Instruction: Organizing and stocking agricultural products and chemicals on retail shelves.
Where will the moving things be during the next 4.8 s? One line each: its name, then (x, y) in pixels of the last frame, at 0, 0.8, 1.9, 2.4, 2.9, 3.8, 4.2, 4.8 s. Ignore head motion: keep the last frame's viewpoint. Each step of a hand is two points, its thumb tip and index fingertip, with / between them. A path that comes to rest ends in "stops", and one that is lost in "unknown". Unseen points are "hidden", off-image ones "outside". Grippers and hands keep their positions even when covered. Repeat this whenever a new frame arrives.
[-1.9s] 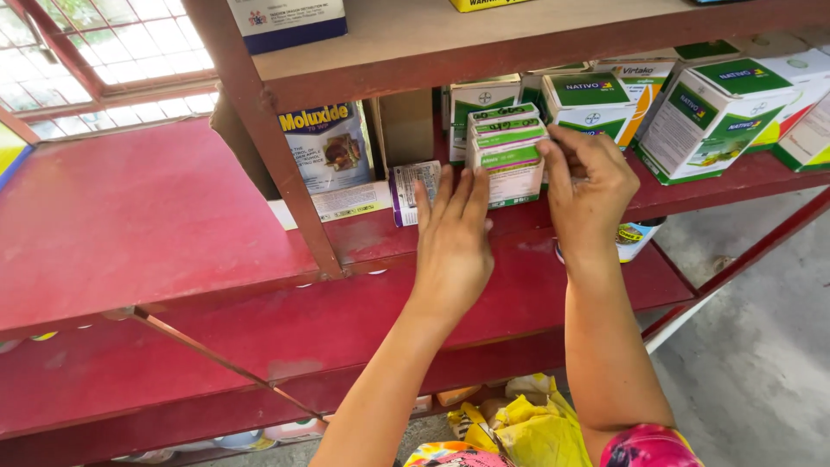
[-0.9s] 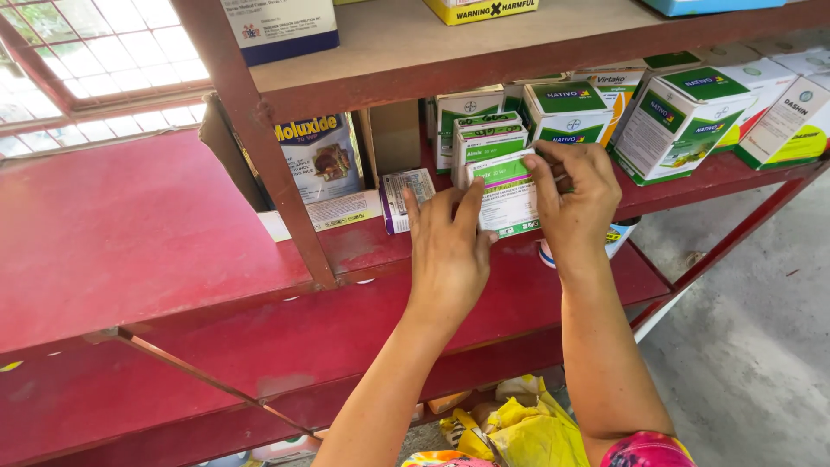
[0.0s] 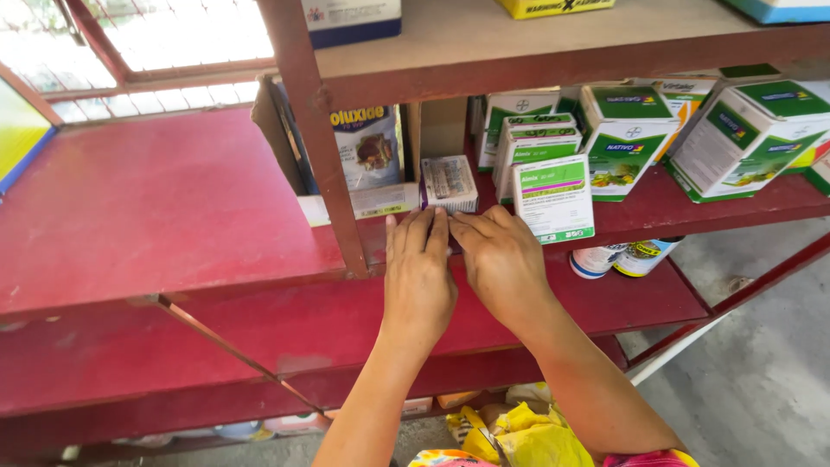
left hand: (435, 257)/(438, 210) outside/(214, 441) outside outside outside outside outside outside
right hand: (464, 243)/(453, 221) (256, 447)/(232, 437) outside outside outside outside outside outside

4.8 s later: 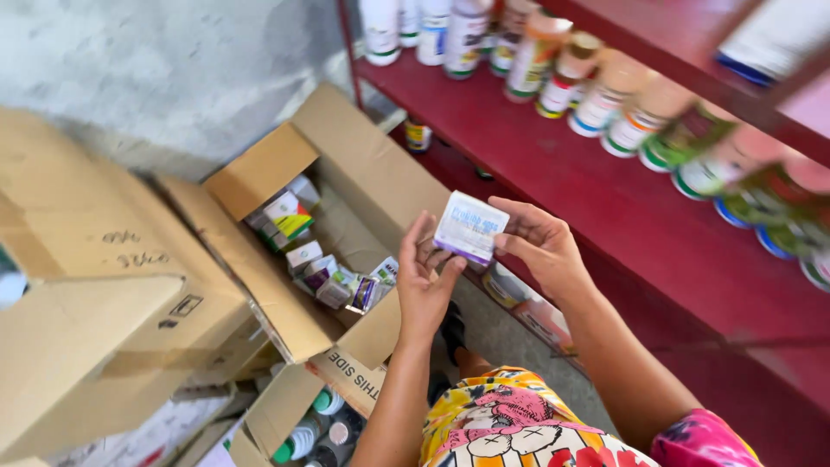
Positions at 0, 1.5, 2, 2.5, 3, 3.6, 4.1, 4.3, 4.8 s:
small white and purple box: (471, 228) outside outside outside outside outside outside outside hidden
left hand: (462, 257)/(425, 217) outside outside outside outside outside outside outside outside
right hand: (499, 236)/(497, 198) outside outside outside outside outside outside outside outside

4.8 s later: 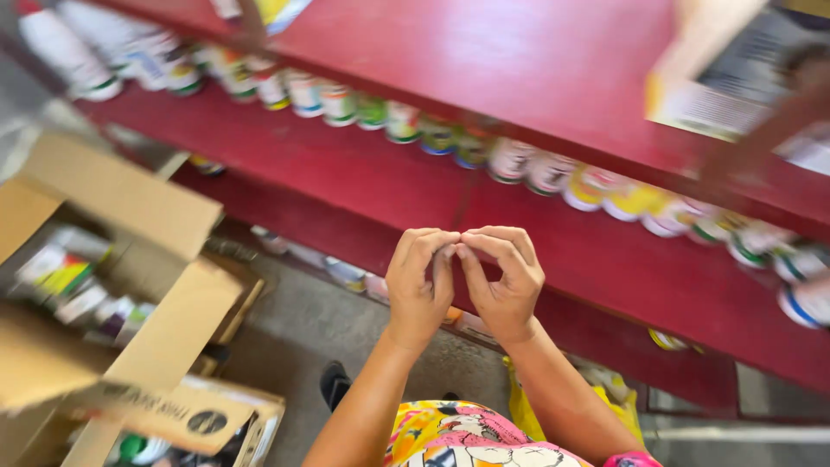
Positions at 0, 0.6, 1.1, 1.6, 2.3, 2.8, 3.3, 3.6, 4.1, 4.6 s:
small white and purple box: hidden (117, 341) (117, 341) (117, 341) (136, 344) (86, 280) (75, 191) (108, 146) (226, 106) (366, 83)
left hand: (447, 244)/(450, 233) (56, 275)/(37, 262) (101, 331)/(77, 331) (114, 352)/(115, 365) (134, 360)/(148, 361) (86, 309)/(102, 301) (72, 226)/(92, 217) (97, 181)/(116, 172) (199, 142)/(202, 129) (333, 132)/(331, 103)
right hand: (462, 245)/(470, 236) (83, 264)/(64, 256) (105, 312)/(78, 305) (126, 319)/(106, 313) (145, 334)/(134, 327) (85, 256)/(74, 260) (81, 166)/(61, 162) (112, 121)/(92, 110) (249, 102)/(236, 78) (389, 112)/(396, 84)

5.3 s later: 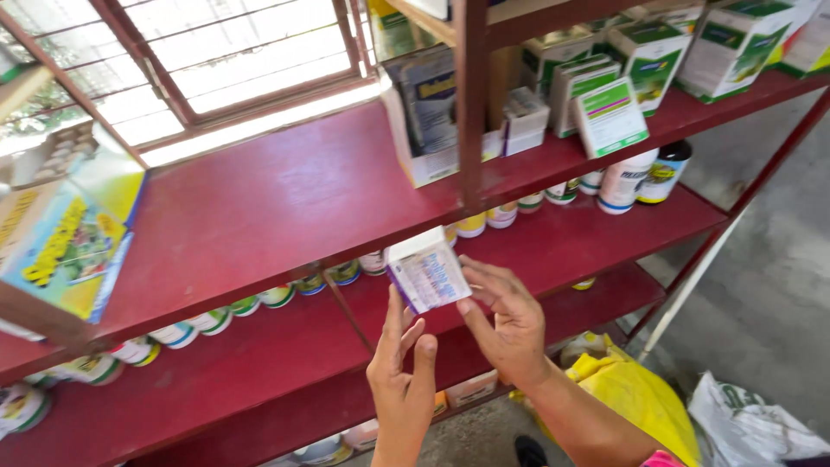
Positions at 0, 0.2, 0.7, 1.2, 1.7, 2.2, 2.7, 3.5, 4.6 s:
small white and purple box: (428, 270) (524, 208) (556, 100) (539, 89) stops
left hand: (429, 331)/(391, 289) (513, 267)/(483, 223) (555, 158)/(518, 121) (568, 164)/(541, 114) (558, 156)/(527, 112) (556, 172)/(545, 133) (478, 238)/(472, 222) outside outside
right hand: (461, 302)/(464, 270) (549, 245)/(562, 213) (587, 120)/(593, 90) (565, 96)/(567, 79) (559, 93)/(561, 75) (567, 119)/(571, 100) (487, 222)/(490, 210) outside outside

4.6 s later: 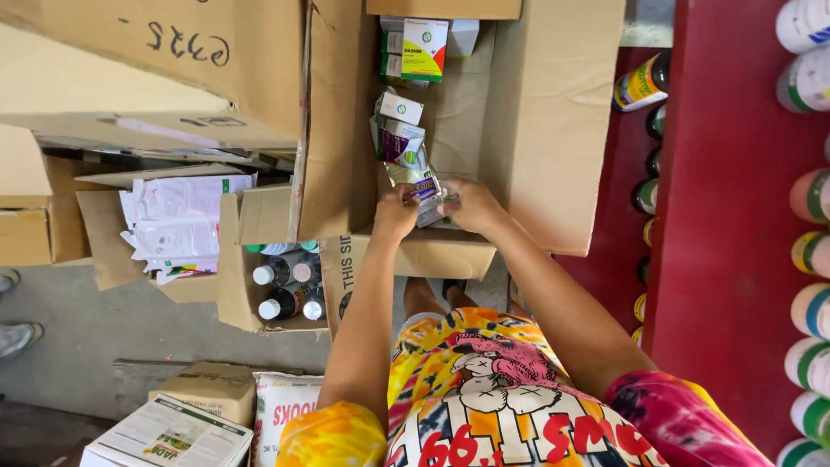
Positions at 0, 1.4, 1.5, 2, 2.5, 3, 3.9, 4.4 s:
small white and purple box: hidden (436, 171) (444, 169) (511, 208) (539, 346) outside outside outside
left hand: (415, 197)/(413, 185) (416, 176)/(416, 166) (427, 180)/(424, 166) (477, 245)/(480, 217) (508, 365)/(513, 343) outside outside outside
right hand: (440, 209)/(441, 183) (468, 165)/(460, 151) (478, 162)/(470, 146) (542, 164)/(527, 152) (571, 294)/(563, 290) outside outside outside

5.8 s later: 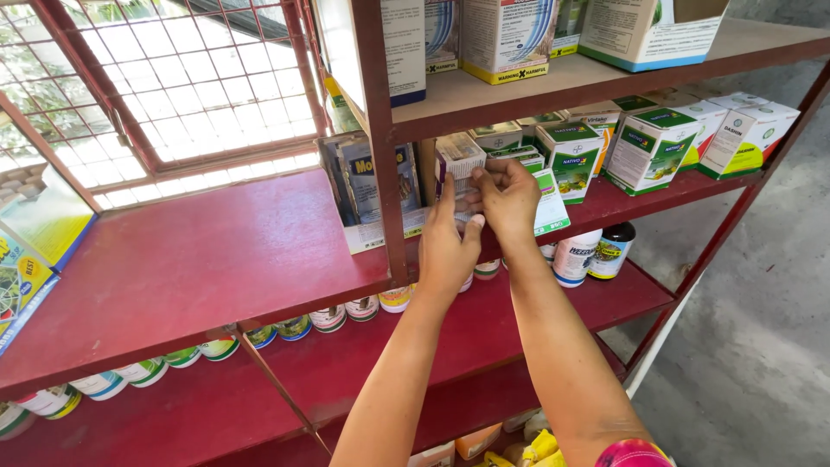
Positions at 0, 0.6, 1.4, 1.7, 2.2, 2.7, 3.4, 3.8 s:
left hand: (479, 219)/(445, 174) (457, 254)/(435, 214) outside outside outside outside outside outside
right hand: (478, 169)/(482, 165) (472, 220)/(480, 201) outside outside outside outside outside outside

